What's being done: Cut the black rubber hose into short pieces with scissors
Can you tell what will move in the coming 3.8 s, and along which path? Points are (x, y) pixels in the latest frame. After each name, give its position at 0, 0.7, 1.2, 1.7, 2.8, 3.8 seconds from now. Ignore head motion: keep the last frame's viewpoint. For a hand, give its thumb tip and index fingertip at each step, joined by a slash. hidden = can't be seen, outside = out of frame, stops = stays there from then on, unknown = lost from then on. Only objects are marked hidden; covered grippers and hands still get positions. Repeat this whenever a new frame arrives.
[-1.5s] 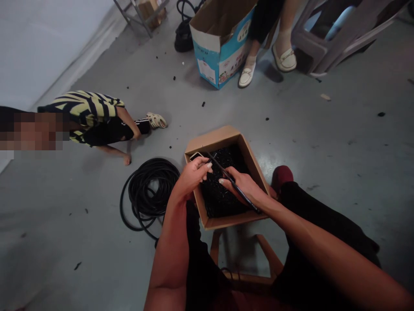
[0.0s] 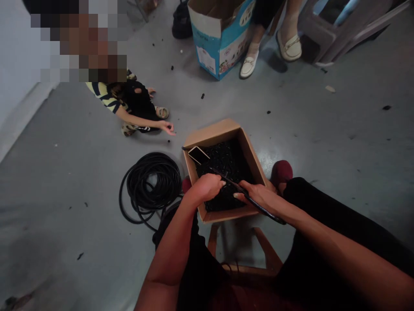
large black scissors: (245, 192) (250, 193) (258, 163) (257, 161) (255, 162) (245, 173)
left hand: (224, 186)/(221, 191) (231, 181)/(227, 183) (236, 177)/(239, 165) (238, 179)/(238, 165) (222, 158)/(224, 155) (228, 154)/(228, 151)
right hand: (236, 195)/(241, 194) (240, 195)/(244, 195) (243, 168)/(245, 162) (244, 166)/(247, 160) (243, 170)/(245, 164) (236, 183)/(236, 171)

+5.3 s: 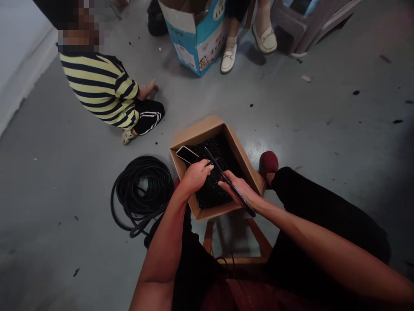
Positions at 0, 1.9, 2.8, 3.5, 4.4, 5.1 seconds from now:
large black scissors: (227, 180) (242, 155) (236, 158) (233, 159) (219, 173) (221, 171)
coiled black rubber hose: (144, 188) (130, 195) (127, 195) (127, 196) (136, 189) (140, 187)
left hand: (211, 166)/(213, 170) (222, 169)/(224, 173) (221, 168)/(223, 173) (220, 173)/(222, 167) (190, 155)/(192, 148) (201, 161)/(205, 155)
right hand: (220, 184)/(222, 183) (228, 161)/(233, 155) (223, 163)/(226, 163) (218, 166)/(224, 165) (209, 179)/(210, 171) (211, 180)/(212, 168)

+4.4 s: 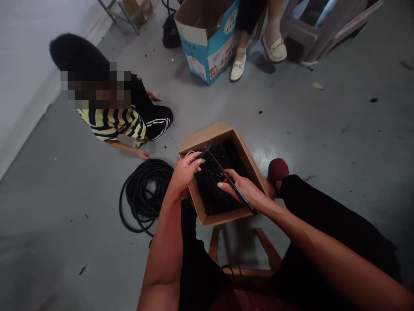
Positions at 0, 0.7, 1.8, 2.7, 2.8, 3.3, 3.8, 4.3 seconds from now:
large black scissors: (229, 179) (231, 177) (230, 179) (237, 188) (237, 189) (237, 192) (245, 169) (257, 160)
coiled black rubber hose: (149, 191) (153, 189) (153, 191) (156, 190) (157, 190) (158, 189) (157, 189) (146, 193)
left hand: (201, 160)/(203, 153) (211, 166)/(215, 160) (215, 166)/(215, 175) (220, 177)/(216, 180) (220, 178)/(216, 181) (218, 177)/(219, 179) (226, 182)/(230, 171) (232, 182)/(232, 174)
right hand: (219, 185)/(220, 176) (221, 185)/(222, 173) (225, 184)/(227, 183) (228, 190)/(233, 192) (229, 191)/(233, 193) (227, 193)/(233, 198) (233, 174)/(236, 169) (240, 164)/(246, 159)

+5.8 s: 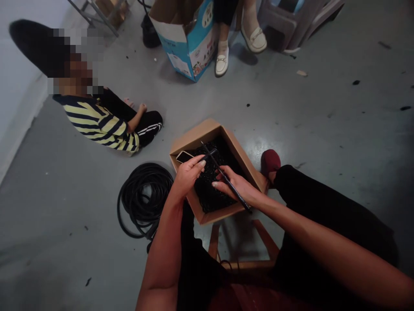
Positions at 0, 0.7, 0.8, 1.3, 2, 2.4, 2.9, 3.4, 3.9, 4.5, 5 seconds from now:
large black scissors: (224, 176) (227, 176) (227, 176) (225, 180) (225, 184) (234, 164) (239, 158) (227, 172) (224, 177) stops
coiled black rubber hose: (146, 195) (147, 195) (146, 195) (146, 195) (146, 195) (147, 195) (141, 198) (137, 201) (137, 200) (143, 197) (145, 195)
left hand: (205, 161)/(207, 156) (206, 165)/(209, 158) (205, 165)/(209, 157) (204, 167)/(209, 163) (205, 171)/(211, 168) (218, 179)/(222, 167) (222, 175)/(224, 180) (203, 162)/(208, 160) (193, 159)/(198, 154) (202, 162)/(206, 157) (207, 164)/(211, 161)
right hand: (213, 185)/(215, 171) (216, 181)/(218, 178) (217, 180)/(219, 179) (217, 184)/(221, 185) (214, 185)/(221, 189) (221, 170)/(226, 165) (225, 165)/(231, 157) (216, 180)/(219, 175) (216, 183)/(215, 177) stops

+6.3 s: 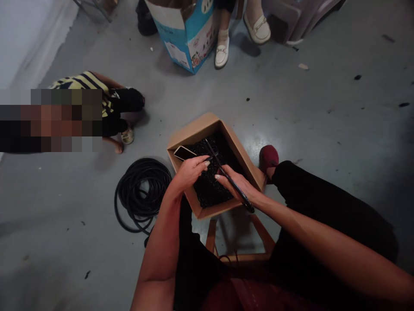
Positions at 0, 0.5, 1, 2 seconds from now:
large black scissors: (226, 175) (227, 179) (227, 192) (227, 208)
coiled black rubber hose: (144, 190) (145, 189) (148, 189) (142, 205)
left hand: (208, 162)/(213, 159) (210, 166)/(215, 165) (213, 176)/(213, 182) (208, 196)/(206, 200)
right hand: (217, 177)/(217, 176) (219, 181)/(222, 185) (217, 192)/(223, 196) (218, 208)/(223, 211)

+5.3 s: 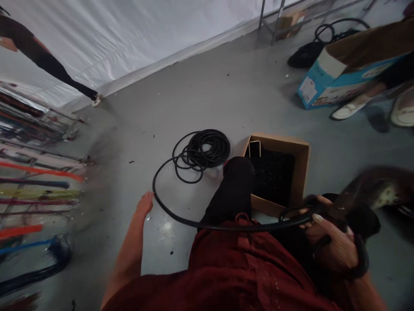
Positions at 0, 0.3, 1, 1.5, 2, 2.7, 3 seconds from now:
large black scissors: (343, 220) (320, 208) (316, 215) (312, 222) (307, 219) (291, 211) (285, 209)
coiled black rubber hose: (204, 152) (214, 151) (238, 157) (261, 160) (261, 159) (250, 154) (243, 153)
right hand: (314, 215)/(316, 201) (298, 210)/(305, 198) (302, 214)/(306, 206) (302, 223)/(304, 210) (297, 218)/(299, 206) (285, 209)/(285, 203) (280, 208)/(280, 204)

